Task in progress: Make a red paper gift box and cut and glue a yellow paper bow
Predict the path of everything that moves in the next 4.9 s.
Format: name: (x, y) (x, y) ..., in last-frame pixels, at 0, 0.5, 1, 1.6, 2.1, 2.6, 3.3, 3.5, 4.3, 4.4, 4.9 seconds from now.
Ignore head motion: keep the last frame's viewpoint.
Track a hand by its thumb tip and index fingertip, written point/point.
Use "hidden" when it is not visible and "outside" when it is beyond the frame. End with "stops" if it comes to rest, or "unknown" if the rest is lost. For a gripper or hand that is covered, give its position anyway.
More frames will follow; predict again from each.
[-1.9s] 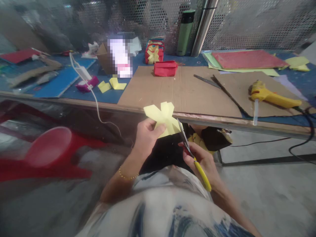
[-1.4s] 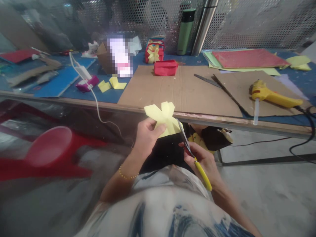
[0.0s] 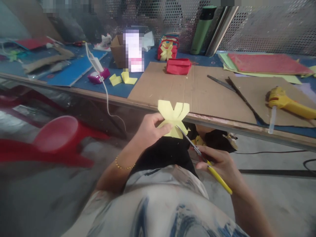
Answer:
yellow paper bow cutout: (173, 119) (173, 119) (175, 122) (174, 122) (173, 122) (170, 121) (181, 118) (185, 124) (197, 127) (199, 126) (182, 133)
scissors with red and yellow handles: (203, 157) (201, 157) (201, 159) (201, 158) (200, 158) (200, 158) (213, 145) (219, 144) (220, 145) (213, 148) (183, 157)
left hand: (173, 127)/(175, 125) (172, 127)/(175, 126) (175, 129)/(178, 128) (175, 130)/(178, 128) (175, 130)/(177, 129) (173, 127)/(174, 124) (186, 125)/(183, 122) (194, 129)/(191, 127) (199, 138)/(193, 136) (195, 138)/(189, 139) (193, 140)/(187, 139)
right hand: (193, 166)/(189, 151) (191, 167)/(188, 153) (191, 166)/(187, 153) (191, 166)/(187, 154) (192, 167)/(187, 153) (191, 164)/(187, 152) (195, 148)/(200, 137) (195, 145)/(205, 133) (200, 143)/(212, 131) (201, 144)/(209, 132) (190, 160)/(180, 150)

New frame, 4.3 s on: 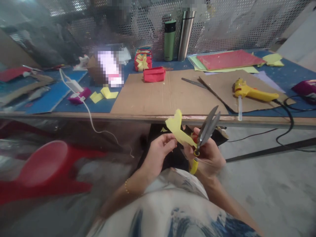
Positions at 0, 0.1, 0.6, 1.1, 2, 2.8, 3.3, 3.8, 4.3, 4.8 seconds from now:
yellow paper bow cutout: (178, 129) (180, 128) (165, 138) (165, 137) (154, 133) (154, 133) (154, 135) (153, 136) (154, 139) (155, 140)
scissors with red and yellow handles: (200, 142) (195, 146) (168, 161) (167, 158) (187, 164) (187, 162) (188, 164) (189, 164) (191, 166) (191, 166)
left hand: (180, 139)/(177, 138) (176, 141)/(174, 142) (175, 143)/(172, 142) (171, 143)/(167, 144) (159, 142)/(159, 132) (158, 142)/(159, 133) (158, 142)/(159, 135) (157, 143)/(158, 138) (155, 145)/(153, 145) (156, 148)/(159, 143)
right hand: (183, 143)/(192, 131) (185, 145)/(188, 131) (177, 163)/(163, 155) (173, 159)/(161, 154) (179, 171)/(174, 160) (178, 167)/(175, 158) (180, 173)/(176, 162) (181, 173)/(177, 162) (184, 177)/(179, 163) (184, 177)/(179, 163)

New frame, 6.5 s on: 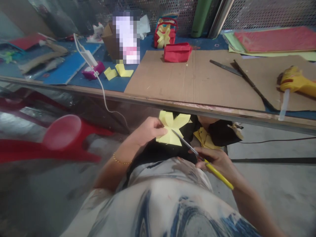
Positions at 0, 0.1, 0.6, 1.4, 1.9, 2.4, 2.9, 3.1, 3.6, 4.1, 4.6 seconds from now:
yellow paper bow cutout: (172, 127) (172, 127) (172, 127) (165, 115) (171, 114) (173, 115) (173, 116) stops
scissors with red and yellow handles: (201, 158) (201, 158) (201, 158) (199, 161) (194, 157) stops
left hand: (169, 134)/(171, 133) (169, 134)/(171, 133) (169, 134)/(173, 132) (165, 122)/(168, 116) (170, 121)/(170, 118) (172, 122)/(172, 120) (173, 123)/(174, 121) (173, 123)/(173, 121) (172, 123)/(170, 124) (172, 123)/(172, 122) (174, 125)/(173, 124)
right hand: (193, 166)/(187, 156) (192, 166)/(187, 156) (192, 166)/(187, 156) (196, 168)/(185, 158) (186, 160)/(181, 153) (184, 159)/(182, 152) stops

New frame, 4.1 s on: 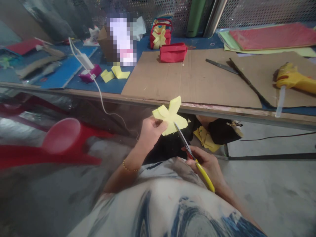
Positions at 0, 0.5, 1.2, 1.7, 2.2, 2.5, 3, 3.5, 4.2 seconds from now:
yellow paper bow cutout: (170, 117) (171, 118) (172, 119) (172, 120) (172, 119) (169, 119) (170, 122) (170, 122) (172, 125)
scissors with red and yellow handles: (192, 155) (192, 155) (191, 155) (191, 154) (194, 156) (201, 159) stops
left hand: (170, 123)/(169, 122) (171, 125)/(170, 125) (173, 126)/(172, 126) (175, 126)/(174, 125) (172, 126)/(171, 125) (168, 126)/(170, 121) (168, 130)/(172, 124) (168, 129)/(172, 125) (170, 133)/(175, 129)
right hand: (182, 159)/(181, 152) (184, 158)/(181, 151) (183, 157)/(181, 152) (183, 158)/(182, 151) (185, 160)/(184, 153) (192, 162)/(190, 154) (191, 165)/(189, 154) (190, 164)/(189, 153) (191, 167)/(187, 154)

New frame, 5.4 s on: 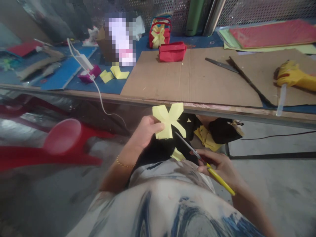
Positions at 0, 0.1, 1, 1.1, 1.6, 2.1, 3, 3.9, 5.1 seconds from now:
yellow paper bow cutout: (168, 120) (168, 118) (187, 127) (187, 127) (184, 126) (171, 113) (176, 118) stops
scissors with red and yellow handles: (202, 161) (207, 160) (213, 142) (214, 140) (212, 138) (198, 162) (194, 155) stops
left hand: (168, 129)/(171, 123) (169, 127)/(172, 122) (189, 132)/(186, 135) (188, 131)/(183, 133) (185, 131)/(182, 130) (169, 118)/(168, 120) (173, 122)/(173, 122) (175, 122)/(175, 120) (175, 123)/(173, 125)

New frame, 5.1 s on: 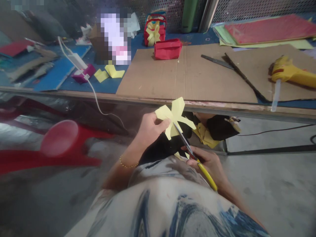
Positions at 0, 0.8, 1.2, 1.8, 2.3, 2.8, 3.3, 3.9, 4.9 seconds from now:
yellow paper bow cutout: (174, 118) (168, 111) (170, 112) (170, 113) (155, 104) (152, 93) (159, 88) (167, 94) (163, 99)
scissors with red and yellow handles: (193, 154) (188, 152) (187, 150) (186, 149) (198, 155) (198, 78) (200, 80) (208, 80) (208, 80)
left hand: (171, 122)/(170, 124) (166, 114)/(165, 119) (170, 116)/(167, 126) (169, 117)/(166, 127) (156, 109)/(153, 113) (155, 97)/(150, 101) (163, 90)/(156, 97) (172, 98)/(162, 112) (167, 107)/(157, 117)
right hand: (183, 159)/(181, 151) (179, 157)/(175, 152) (178, 153)/(173, 147) (176, 152)/(174, 145) (188, 156)/(187, 145) (196, 79)/(202, 76) (199, 77)/(203, 79) (167, 105)/(171, 115) (175, 121)/(175, 124)

